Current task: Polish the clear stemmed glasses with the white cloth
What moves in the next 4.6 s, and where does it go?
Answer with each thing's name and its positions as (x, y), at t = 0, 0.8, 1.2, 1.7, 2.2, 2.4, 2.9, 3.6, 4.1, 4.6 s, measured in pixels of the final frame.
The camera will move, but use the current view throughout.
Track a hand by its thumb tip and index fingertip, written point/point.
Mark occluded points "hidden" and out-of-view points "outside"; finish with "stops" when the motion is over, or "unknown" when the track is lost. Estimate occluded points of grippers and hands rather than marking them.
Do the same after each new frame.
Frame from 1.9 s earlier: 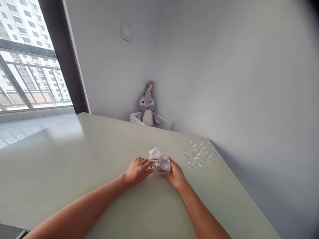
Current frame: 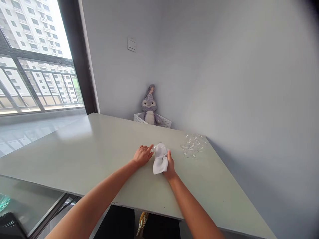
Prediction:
white cloth: (160, 159) (164, 161) (167, 162) (164, 152) (163, 158) (163, 161) (151, 171) (157, 178) (155, 175) (151, 171)
clear stemmed glass: (158, 150) (162, 156) (161, 158) (157, 156) (161, 155) (159, 153) (142, 140) (178, 155) (196, 152) (194, 155)
left hand: (153, 153)/(154, 146) (155, 160)/(157, 152) (153, 159)/(155, 151) (157, 164)/(158, 164) (153, 159)/(156, 156) (151, 157)/(154, 153) (141, 149)/(143, 146) (157, 162)/(158, 153) (153, 159)/(155, 155) (146, 153)/(147, 151)

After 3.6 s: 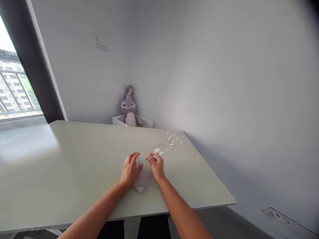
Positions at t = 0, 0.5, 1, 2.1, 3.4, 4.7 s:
white cloth: (141, 181) (140, 178) (135, 175) (137, 179) (138, 176) (139, 179)
clear stemmed glass: (158, 153) (174, 147) stops
left hand: (140, 164)/(140, 154) (136, 162)/(138, 157) (128, 157)/(129, 155) (119, 158)/(122, 154) (127, 196)/(130, 198) (112, 190)/(118, 191)
right hand: (150, 155)/(149, 154) (173, 152)/(173, 152) (178, 158)/(179, 155) (135, 189)/(132, 191) (148, 173)/(144, 170) (157, 149)/(159, 153)

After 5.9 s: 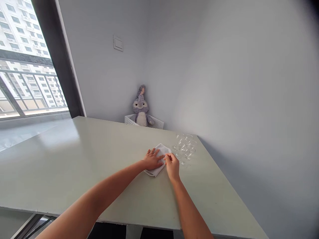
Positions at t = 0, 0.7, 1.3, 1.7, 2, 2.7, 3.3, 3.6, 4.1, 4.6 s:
white cloth: (158, 161) (112, 136) (22, 156) (67, 151) (124, 150) (102, 180) (130, 170) (142, 181) (140, 193) (140, 193)
clear stemmed glass: (185, 155) (185, 155) (185, 155) (185, 155) (185, 155) (185, 155) (185, 155) (185, 155) (182, 156) (162, 154)
left hand: (163, 163)/(164, 156) (116, 136)/(115, 133) (38, 152)/(26, 152) (78, 150)/(69, 148) (129, 152)/(127, 146) (107, 184)/(107, 172) (129, 175)/(136, 165) (146, 183)/(150, 187) (147, 160)/(151, 163) (148, 167)/(151, 169)
right hand: (167, 155)/(165, 156) (162, 159)/(161, 160) (160, 161)/(159, 161) (158, 160)/(156, 161) (160, 160)/(158, 160) (161, 160)/(159, 161) (162, 159)/(159, 159) (190, 156)/(189, 153) (192, 155)/(186, 157) (179, 154)/(180, 153)

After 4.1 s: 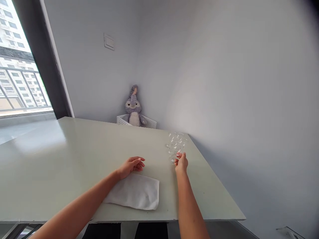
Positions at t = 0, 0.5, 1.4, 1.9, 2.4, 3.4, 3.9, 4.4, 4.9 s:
clear stemmed glass: (175, 153) (156, 152) (140, 157) (136, 149) (110, 139) (92, 137) (89, 137) (92, 135) (95, 134)
clear stemmed glass: (170, 145) (171, 147) (149, 148) (140, 153) (114, 143) (89, 142) (88, 140) stops
clear stemmed glass: hidden hidden (169, 140) (169, 140) (169, 140) (170, 142) (163, 139) (118, 138) (106, 135)
left hand: (141, 159)/(145, 161) (143, 165)/(145, 167) (142, 165)/(142, 158) (140, 161)/(140, 159) (116, 149)/(118, 148) (97, 148)/(98, 146) (94, 147)/(98, 144) (95, 146)/(98, 141) (96, 145)/(97, 140)
right hand: (184, 151)/(178, 154) (172, 152)/(173, 150) (148, 149)/(147, 149) (140, 152)/(137, 153) (141, 153)/(139, 156) (166, 147)/(172, 144) (158, 142)/(159, 142) (116, 142)/(116, 141) (104, 141)/(105, 139)

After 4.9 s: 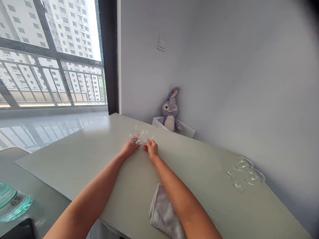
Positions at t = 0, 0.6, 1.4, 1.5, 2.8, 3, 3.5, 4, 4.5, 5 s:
clear stemmed glass: (244, 180) (244, 180) (244, 180) (244, 180) (168, 160) (154, 155) (139, 147) stops
clear stemmed glass: (238, 167) (238, 167) (238, 167) (236, 166) (175, 154) (162, 150) (150, 144) (150, 140) (149, 141) (147, 142)
left hand: (139, 145)/(140, 141) (139, 141)/(135, 136) (135, 147)/(125, 134) (134, 148)/(124, 135) (172, 173)/(171, 167) (158, 166)/(159, 163) (143, 154)/(143, 151) (144, 152)/(143, 148) stops
right hand: (147, 143)/(147, 141) (219, 182)/(221, 181) (230, 180)/(233, 174) (233, 176)/(239, 171) (171, 159)/(171, 155) (159, 157)/(159, 152) (145, 153)/(147, 147) (146, 150)/(147, 143) (145, 151)/(145, 144) (144, 152)/(144, 146)

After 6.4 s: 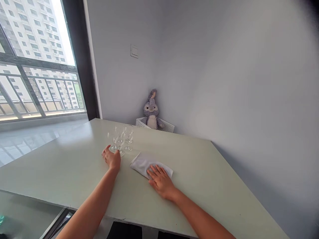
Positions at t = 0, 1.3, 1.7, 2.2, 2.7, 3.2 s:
white cloth: (151, 168) (222, 162) (200, 159) (142, 179) (195, 194) (185, 187)
left hand: (117, 150)/(110, 146) (118, 151)/(107, 143) (122, 149)/(111, 142) (120, 152)/(112, 144) (120, 150)/(118, 147) (120, 150)/(119, 149)
right hand: (150, 180)/(148, 171) (216, 160)/(217, 159) (196, 159)/(195, 157) (146, 194)/(141, 185) (194, 190)/(190, 182) (183, 180)/(180, 175)

